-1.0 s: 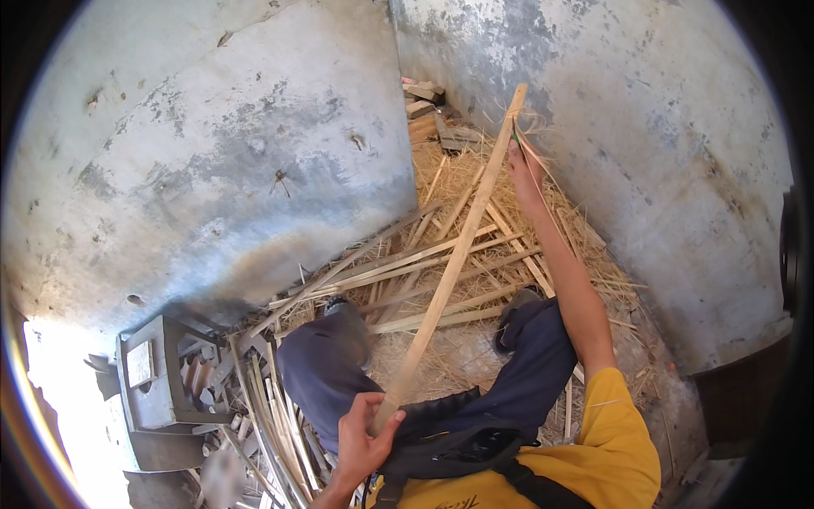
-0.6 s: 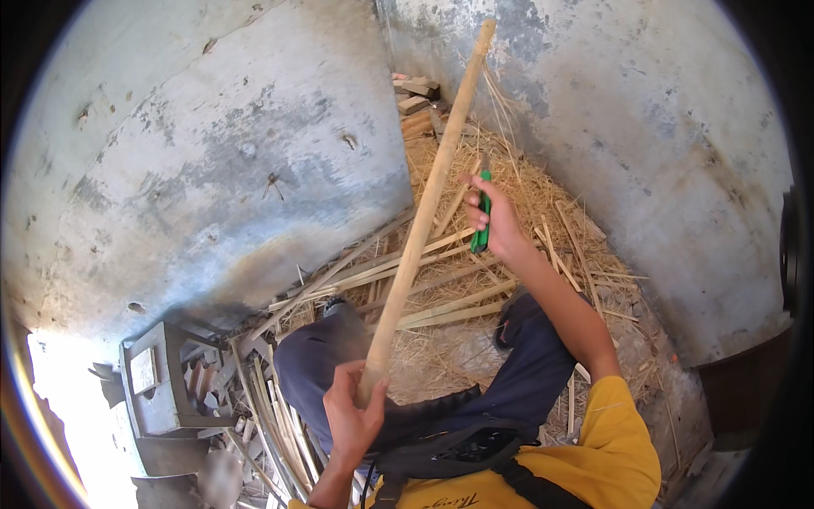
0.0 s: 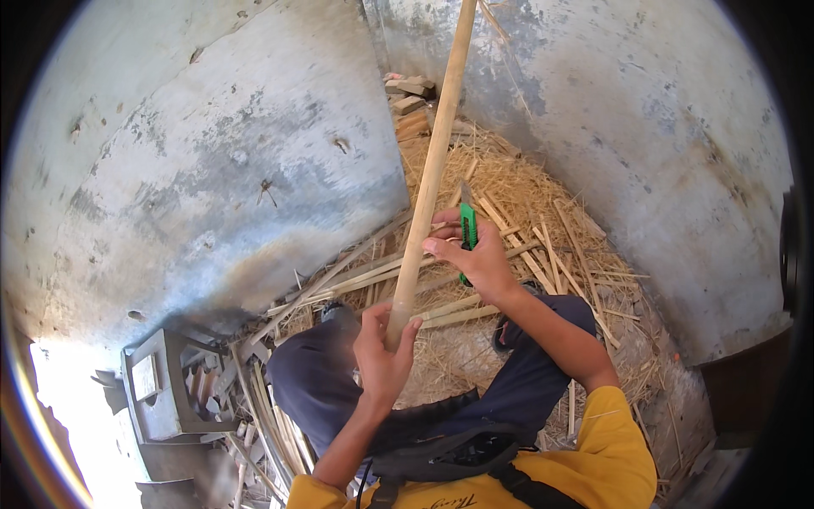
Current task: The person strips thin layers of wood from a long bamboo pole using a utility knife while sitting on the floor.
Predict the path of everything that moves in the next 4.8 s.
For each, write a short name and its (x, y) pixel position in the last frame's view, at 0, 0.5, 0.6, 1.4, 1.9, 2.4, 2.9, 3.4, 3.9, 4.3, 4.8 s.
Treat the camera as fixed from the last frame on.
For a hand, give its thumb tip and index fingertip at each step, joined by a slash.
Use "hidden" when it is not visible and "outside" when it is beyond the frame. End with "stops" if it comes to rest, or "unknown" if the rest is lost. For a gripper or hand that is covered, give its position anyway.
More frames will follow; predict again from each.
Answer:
long flat bamboo strip: (429, 188) (443, 186) (440, 186) (407, 193) (392, 197) (403, 199) (396, 203) (392, 201) (373, 207) (384, 207) (382, 210)
green utility knife: (468, 229) (488, 209) (485, 211) (457, 212) (437, 214) (440, 213) (434, 224) (448, 230) (463, 215) (417, 278) (407, 281)
left hand: (415, 320)/(393, 308) (433, 289)/(415, 276) (433, 291)/(415, 278) (421, 294)/(403, 284) (411, 294)/(393, 286) (412, 293)/(392, 285) (409, 291)/(389, 284) (401, 289)/(384, 280) (386, 289)/(370, 283) (405, 301)/(378, 289) (405, 298)/(374, 291)
right hand: (428, 244)/(430, 222) (448, 219)/(448, 198) (446, 221)/(445, 201) (418, 223)/(417, 204) (399, 221)/(403, 213) (410, 219)/(410, 221) (415, 226)/(413, 234) (424, 236)/(420, 240) (442, 220)/(448, 207) (413, 290)/(412, 267) (404, 298)/(401, 272)

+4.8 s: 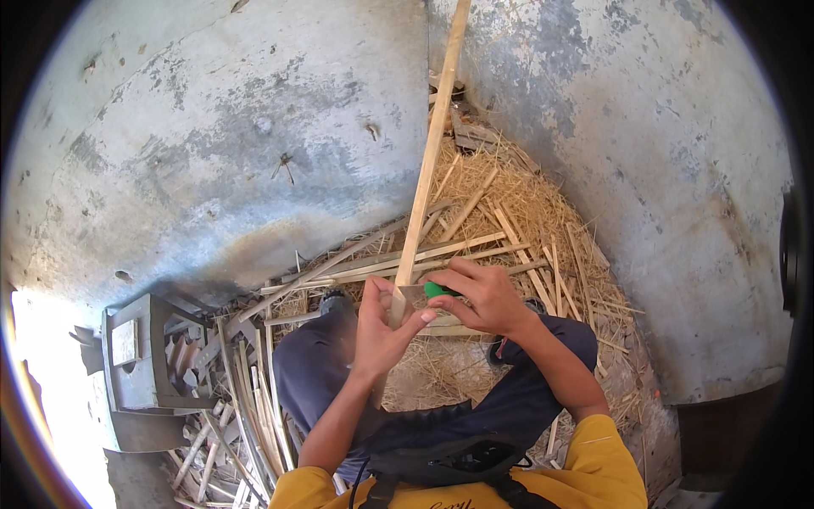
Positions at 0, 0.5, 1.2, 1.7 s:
green utility knife: (436, 290) (432, 295) (430, 289) (440, 273)
left hand: (430, 307)/(396, 294) (435, 312)/(404, 292) (436, 300)/(407, 295) (436, 305)/(412, 298)
right hand: (431, 308)/(430, 280) (428, 309)/(426, 286) (426, 301)/(426, 276) (434, 285)/(436, 261)

